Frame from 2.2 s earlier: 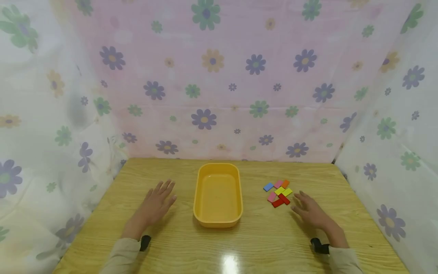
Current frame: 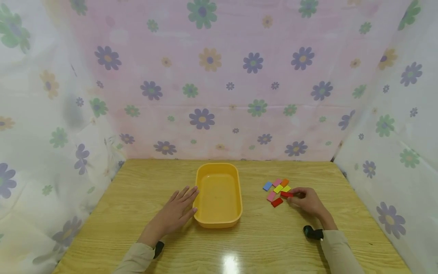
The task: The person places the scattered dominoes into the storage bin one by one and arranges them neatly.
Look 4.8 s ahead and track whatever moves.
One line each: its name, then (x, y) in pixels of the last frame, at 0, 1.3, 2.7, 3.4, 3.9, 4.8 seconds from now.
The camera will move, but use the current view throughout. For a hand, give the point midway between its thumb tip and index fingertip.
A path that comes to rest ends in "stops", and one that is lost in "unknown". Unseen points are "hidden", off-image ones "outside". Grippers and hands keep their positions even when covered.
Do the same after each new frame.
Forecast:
red domino: (287, 195) (273, 185) (225, 159) (213, 167) (209, 174) (211, 180)
right hand: (284, 196) (269, 187) (221, 162) (210, 170) (207, 176) (208, 181)

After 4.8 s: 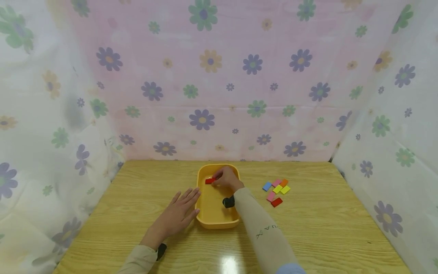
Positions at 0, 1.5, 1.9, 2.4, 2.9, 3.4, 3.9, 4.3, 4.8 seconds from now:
right hand: (208, 182) (213, 164) (227, 155) (253, 168) (271, 194) (275, 201) stops

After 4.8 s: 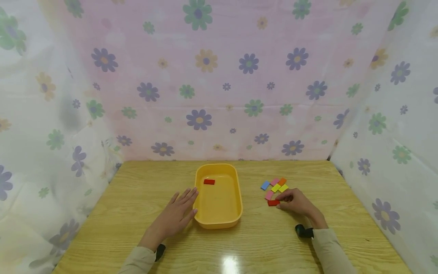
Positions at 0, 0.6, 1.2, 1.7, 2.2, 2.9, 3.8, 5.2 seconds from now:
red domino: (274, 202) (275, 199) (273, 199) (266, 200) (256, 198) (235, 181) (208, 166) (208, 186)
right hand: (272, 203) (273, 201) (271, 200) (263, 202) (254, 200) (232, 184) (207, 169) (207, 187)

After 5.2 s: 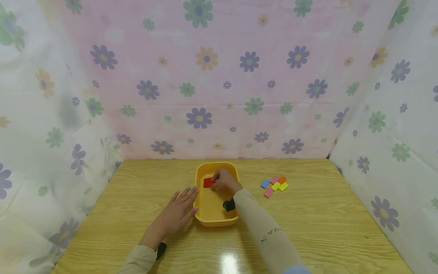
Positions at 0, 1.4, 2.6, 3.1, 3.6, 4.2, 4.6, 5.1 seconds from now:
right hand: (208, 186) (208, 185) (210, 185) (214, 171) (250, 157) (266, 191) (266, 194) (265, 197)

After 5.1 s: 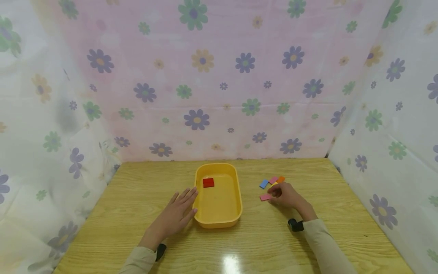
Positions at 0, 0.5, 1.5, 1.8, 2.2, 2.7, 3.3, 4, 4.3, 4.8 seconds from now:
pink domino: (266, 197) (266, 197) (262, 195) (255, 194) (244, 185) (221, 167) (208, 167) (207, 186) stops
right hand: (264, 197) (264, 199) (259, 198) (253, 197) (242, 188) (220, 171) (206, 170) (206, 186) stops

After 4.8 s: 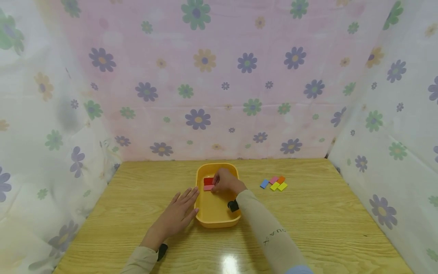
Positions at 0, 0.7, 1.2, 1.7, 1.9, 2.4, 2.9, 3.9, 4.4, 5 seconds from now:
right hand: (208, 189) (209, 190) (209, 190) (212, 179) (216, 169) (248, 159) (280, 178) (279, 189) (279, 191) (273, 190)

